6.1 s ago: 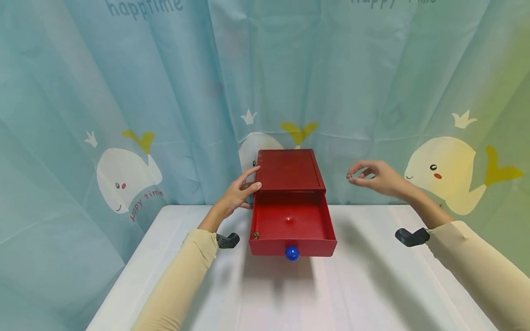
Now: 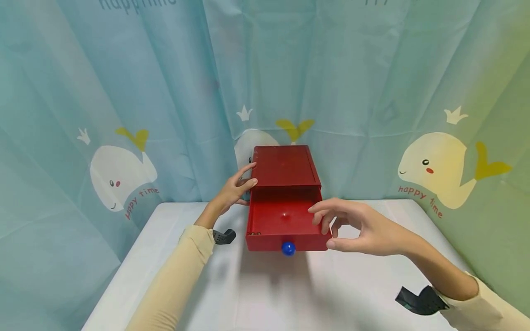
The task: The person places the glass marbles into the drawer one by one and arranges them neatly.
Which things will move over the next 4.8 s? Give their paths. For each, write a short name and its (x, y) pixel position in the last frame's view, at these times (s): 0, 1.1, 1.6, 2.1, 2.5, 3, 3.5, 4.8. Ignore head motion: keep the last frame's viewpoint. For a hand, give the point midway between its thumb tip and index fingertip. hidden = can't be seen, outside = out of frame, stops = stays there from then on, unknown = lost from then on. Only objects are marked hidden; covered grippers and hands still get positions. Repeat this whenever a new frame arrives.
red drawer with blue knob: (287, 223) (287, 223) (287, 223) (288, 224) (288, 223) (288, 213) (288, 204) (286, 194)
right hand: (320, 230) (306, 267) (290, 262) (286, 255) (285, 254) (285, 239) (286, 222) (282, 199)

